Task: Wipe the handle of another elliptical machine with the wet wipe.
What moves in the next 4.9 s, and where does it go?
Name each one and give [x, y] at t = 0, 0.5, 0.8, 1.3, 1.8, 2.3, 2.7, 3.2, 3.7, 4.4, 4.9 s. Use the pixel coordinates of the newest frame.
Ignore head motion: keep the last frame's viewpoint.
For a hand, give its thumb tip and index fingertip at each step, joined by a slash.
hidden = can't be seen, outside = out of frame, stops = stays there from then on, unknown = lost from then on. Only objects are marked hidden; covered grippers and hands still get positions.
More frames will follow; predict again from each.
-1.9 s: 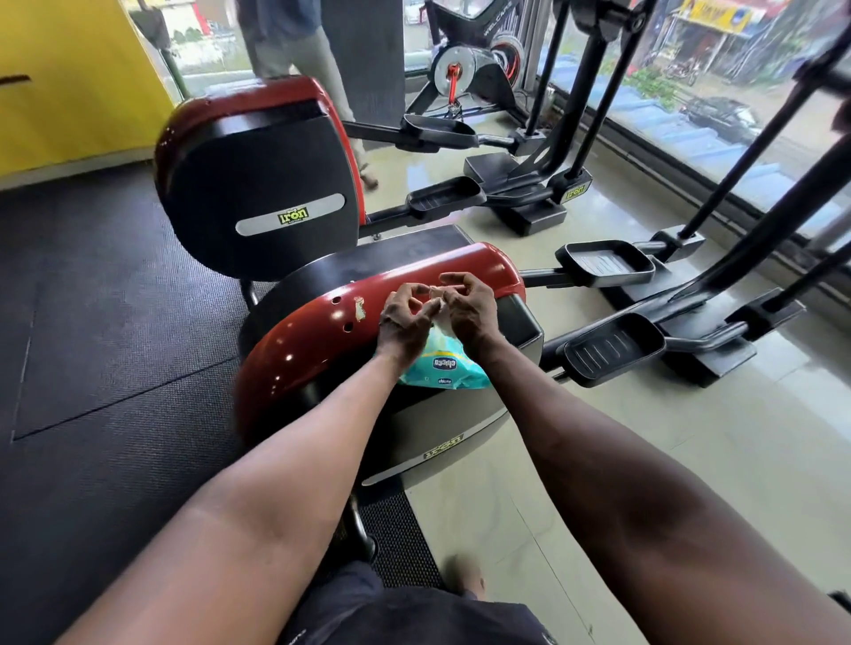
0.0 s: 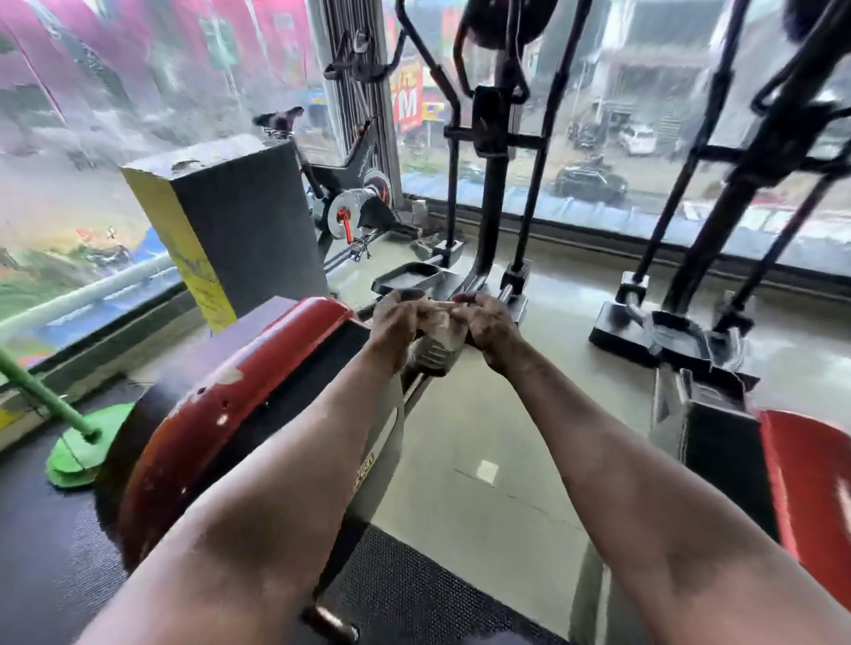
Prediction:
white wet wipe: [440, 323] [520, 195] [549, 130] [592, 2] outside outside outside outside outside outside outside
right hand: [449, 315]/[449, 305] [536, 178]/[534, 179] [554, 121]/[562, 110] outside outside outside outside outside outside outside outside

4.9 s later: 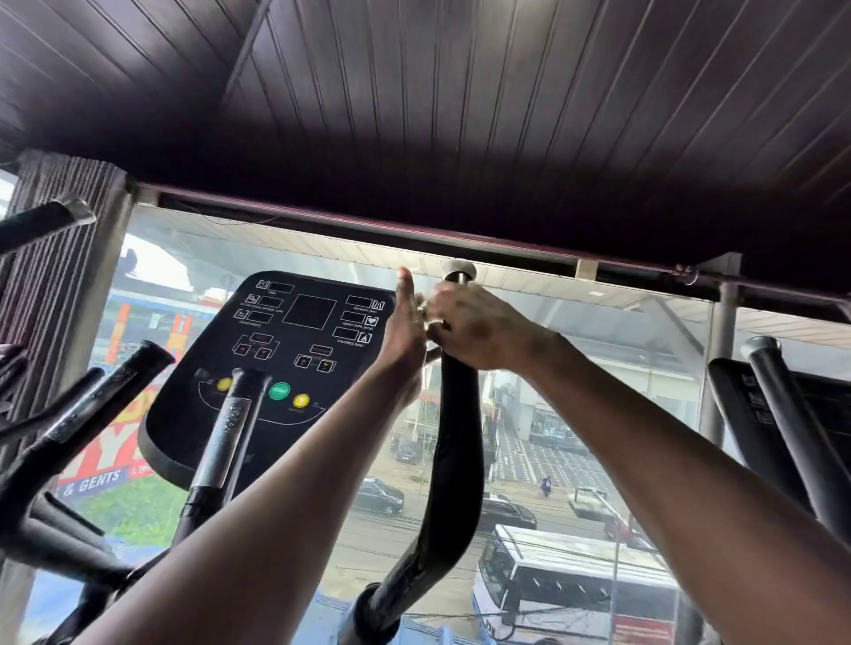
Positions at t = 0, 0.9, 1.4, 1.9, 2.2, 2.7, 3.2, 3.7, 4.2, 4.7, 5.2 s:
white wet wipe: [433, 317] [446, 318] [436, 315] [451, 324] [469, 299] [444, 352] [442, 366] [442, 426] [448, 457] [457, 465] [419, 539]
left hand: [404, 273]/[427, 298] [401, 286]/[440, 311] [398, 297]/[441, 322] [395, 288]/[440, 313] [398, 287]/[442, 312] [398, 306]/[446, 331] [385, 318]/[439, 344] [375, 353]/[440, 382] [393, 401]/[445, 420] [413, 504]/[439, 494] [391, 527]/[419, 519]
right hand: [427, 324]/[431, 335] [461, 329]/[444, 333] [448, 324]/[434, 325] [468, 339]/[451, 325] [468, 333]/[453, 308] [476, 374]/[445, 349] [454, 379]/[438, 378] [448, 422]/[429, 418] [475, 481]/[446, 454] [471, 480]/[471, 453] [418, 553]/[410, 525]

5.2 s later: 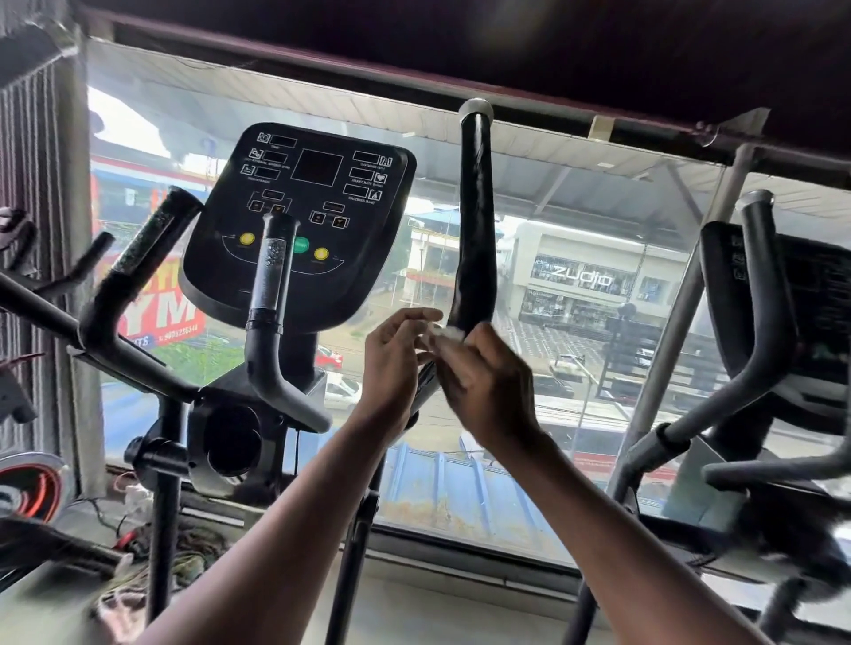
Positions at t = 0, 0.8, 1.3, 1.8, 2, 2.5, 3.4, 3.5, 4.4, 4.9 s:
white wet wipe: [444, 335] [450, 337] [439, 384] [416, 408] [429, 401] [403, 419] [399, 410] [398, 415] [444, 388] [468, 352]
left hand: [420, 331]/[444, 323] [437, 347]/[439, 323] [421, 381]/[424, 354] [412, 399]/[411, 376] [415, 404]/[411, 374] [398, 409]/[409, 394] [392, 411]/[394, 396] [380, 406]/[391, 392] [407, 390]/[429, 376] [424, 349]/[457, 354]
right hand: [444, 344]/[437, 326] [459, 334]/[459, 322] [461, 337]/[450, 327] [444, 352]/[442, 343] [445, 354]/[443, 343] [445, 359]/[444, 342] [392, 410]/[405, 419] [392, 407]/[408, 419] [432, 386]/[451, 378] [471, 353]/[469, 344]

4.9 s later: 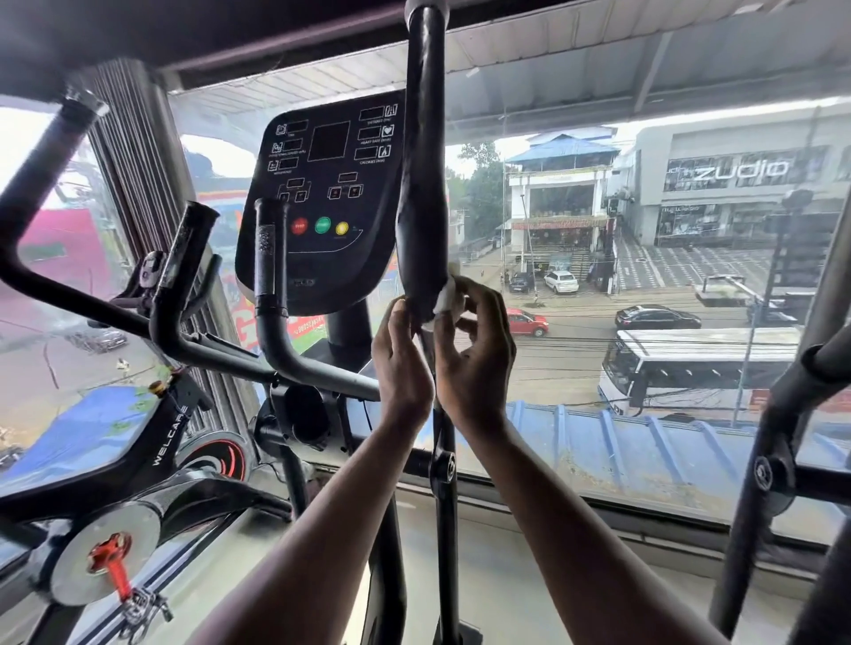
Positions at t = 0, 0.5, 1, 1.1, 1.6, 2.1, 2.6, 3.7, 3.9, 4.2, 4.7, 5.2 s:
white wet wipe: [447, 301] [441, 310] [446, 336] [449, 340] [448, 367] [469, 350] [505, 310] [423, 291] [416, 295] [430, 311] [436, 350] [436, 325]
left hand: [402, 306]/[437, 305] [402, 298]/[433, 304] [443, 322]/[443, 319] [443, 331]/[445, 324] [450, 352]/[446, 339] [474, 355]/[476, 357] [502, 318]/[496, 315] [420, 293]/[416, 290] [415, 292]/[417, 290] [433, 306]/[431, 301] [433, 342]/[435, 344] [436, 324]/[422, 350]
right hand: [448, 302]/[449, 292] [446, 310]/[447, 299] [449, 335]/[440, 324] [449, 337]/[438, 327] [447, 357]/[435, 342] [471, 346]/[464, 352] [511, 319]/[515, 322] [430, 293]/[422, 300] [416, 295]/[418, 301] [430, 314]/[423, 315] [435, 350]/[435, 348] [449, 338]/[435, 335]

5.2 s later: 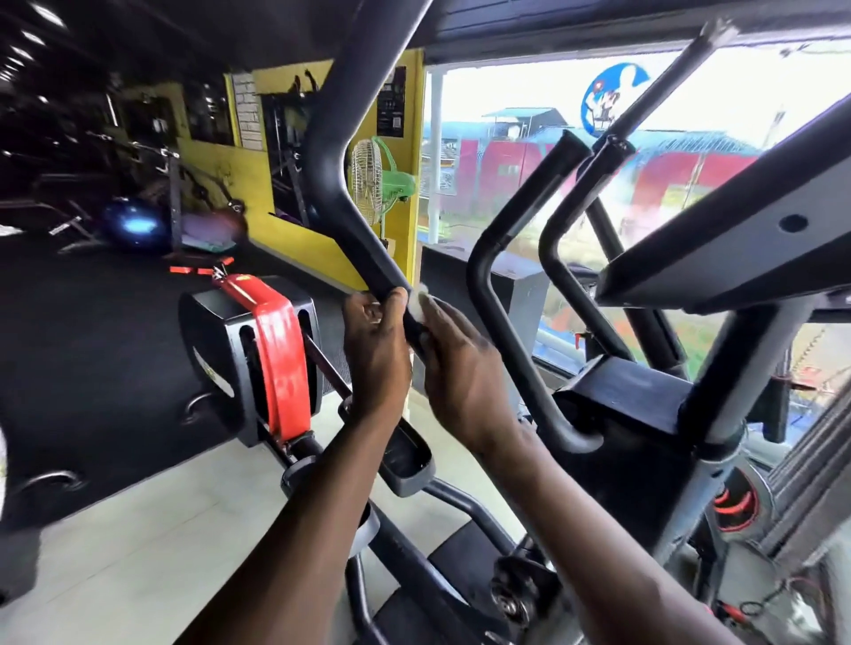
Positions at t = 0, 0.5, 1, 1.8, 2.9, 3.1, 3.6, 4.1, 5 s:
white wet wipe: [419, 301] [418, 312] [397, 267] [336, 212] [326, 176] [356, 108] [325, 131] [361, 120] [365, 53]
left hand: [402, 287]/[393, 299] [376, 242]/[364, 247] [355, 196]/[318, 155] [312, 154]/[322, 150] [311, 41]/[360, 100] [276, 7]/[351, 86] [267, 1]/[337, 77] [279, 5]/[351, 88] outside/[391, 54]
right hand: [423, 333]/[414, 308] [393, 383]/[421, 308] [365, 326]/[398, 244] [337, 249]/[335, 185] [340, 168]/[322, 138] [352, 134]/[338, 103] [335, 155]/[318, 130] [350, 148]/[350, 136] [374, 69]/[355, 22]

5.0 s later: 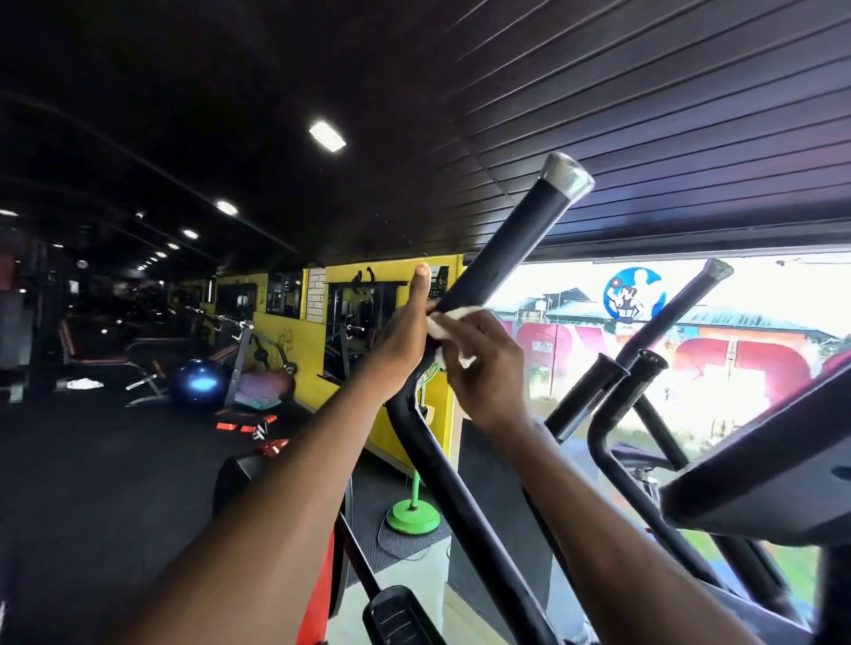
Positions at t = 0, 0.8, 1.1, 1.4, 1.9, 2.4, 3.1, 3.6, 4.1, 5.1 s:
white wet wipe: [449, 323] [524, 222] [516, 224] [519, 229] [543, 198] [567, 233] [493, 301] [428, 390] [420, 397] [442, 454]
left hand: [423, 266]/[463, 315] [477, 208]/[506, 283] [493, 198]/[517, 276] [502, 169]/[542, 233] [531, 177]/[537, 249] [520, 201]/[531, 231] [482, 247]/[502, 271] [449, 290]/[460, 307] [430, 317]/[436, 328] [420, 402]/[398, 367]
right hand: [455, 333]/[444, 306] [532, 242]/[536, 219] [535, 231]/[528, 211] [526, 242]/[514, 225] [555, 211]/[554, 200] [566, 217]/[523, 231] [468, 304]/[450, 300] [428, 367]/[414, 373] [410, 388]/[409, 397] [427, 434]/[428, 480]

